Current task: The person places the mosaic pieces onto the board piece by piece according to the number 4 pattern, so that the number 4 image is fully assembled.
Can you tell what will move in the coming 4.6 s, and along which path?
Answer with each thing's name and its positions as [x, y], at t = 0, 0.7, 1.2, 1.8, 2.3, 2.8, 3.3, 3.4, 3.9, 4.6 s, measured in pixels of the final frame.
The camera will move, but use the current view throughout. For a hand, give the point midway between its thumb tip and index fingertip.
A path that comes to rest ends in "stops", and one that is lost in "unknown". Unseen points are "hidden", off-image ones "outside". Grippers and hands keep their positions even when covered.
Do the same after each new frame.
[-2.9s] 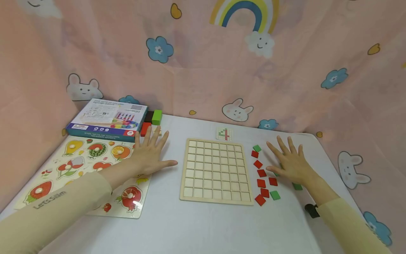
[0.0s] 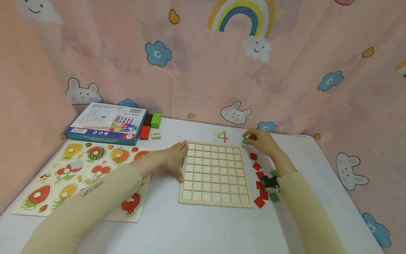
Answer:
mint green square tile: [246, 140] [221, 148] stops
mint green square tile: [275, 173] [275, 173] [275, 173] [275, 173] [275, 173] [275, 173] [275, 173] [275, 173] [269, 165] [221, 150]
right hand: [245, 139] [222, 145] [223, 147] [230, 146] [264, 147] [284, 159] [276, 175] [276, 175] [271, 164] [224, 150]

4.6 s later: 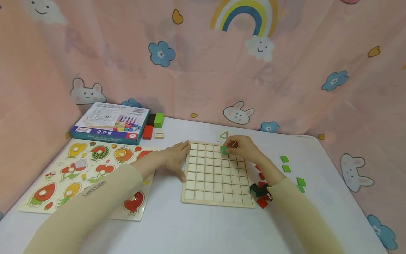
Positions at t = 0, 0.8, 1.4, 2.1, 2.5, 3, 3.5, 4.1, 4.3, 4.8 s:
mint green square tile: [224, 150] [217, 155] stops
lime green square tile: [284, 159] [284, 159] [284, 159] [284, 159] [285, 159] [287, 158] [273, 153] [232, 154] [221, 156] [209, 160]
right hand: [226, 150] [217, 154] [244, 146] [284, 154] [287, 159] [289, 159] [274, 152] [235, 151] [223, 153] [210, 158]

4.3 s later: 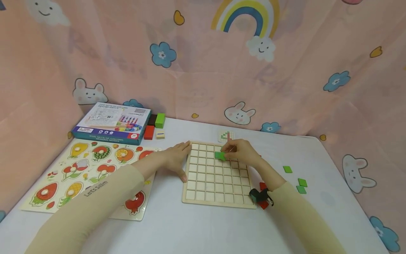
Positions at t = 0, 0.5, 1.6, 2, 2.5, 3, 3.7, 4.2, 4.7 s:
lime green square tile: [222, 156] [210, 160] stops
lime green square tile: [287, 169] [287, 169] [287, 169] [287, 169] [288, 169] [286, 164] [248, 152] [211, 161] [203, 166]
right hand: [224, 153] [211, 158] [246, 149] [281, 158] [289, 170] [289, 164] [250, 152] [213, 158] [203, 165]

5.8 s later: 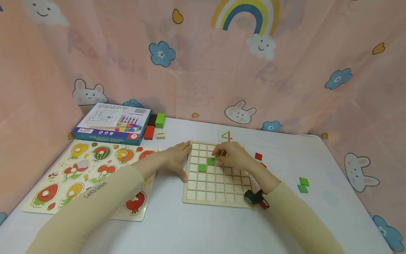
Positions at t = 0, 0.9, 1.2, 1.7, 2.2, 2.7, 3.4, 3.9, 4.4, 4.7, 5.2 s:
mint green square tile: [303, 188] [303, 188] [303, 188] [299, 183] [289, 170] [248, 160] [205, 172] [201, 176] stops
right hand: [216, 158] [303, 179] [304, 187] [300, 185] [292, 171] [250, 160] [207, 170] [203, 175] [206, 173] [232, 162] [289, 165]

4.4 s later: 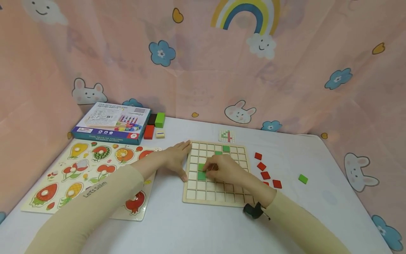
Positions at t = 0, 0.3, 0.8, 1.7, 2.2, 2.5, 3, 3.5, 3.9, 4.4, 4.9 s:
lime green square tile: [303, 179] [303, 179] [303, 179] [302, 178] [296, 172] [278, 164] [234, 166] [211, 174] stops
right hand: [206, 173] [232, 162] [289, 165] [302, 179] [298, 172] [279, 165] [234, 165] [212, 173] [211, 175] [226, 169] [268, 182]

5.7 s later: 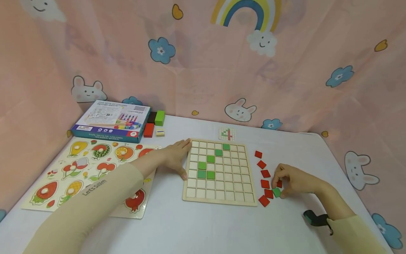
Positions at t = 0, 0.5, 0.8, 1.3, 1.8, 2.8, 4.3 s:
mint green square tile: [277, 192] [274, 187] [265, 176] [237, 170] [221, 174] stops
right hand: [277, 193] [276, 186] [266, 174] [238, 168] [222, 173] [234, 158] [255, 147]

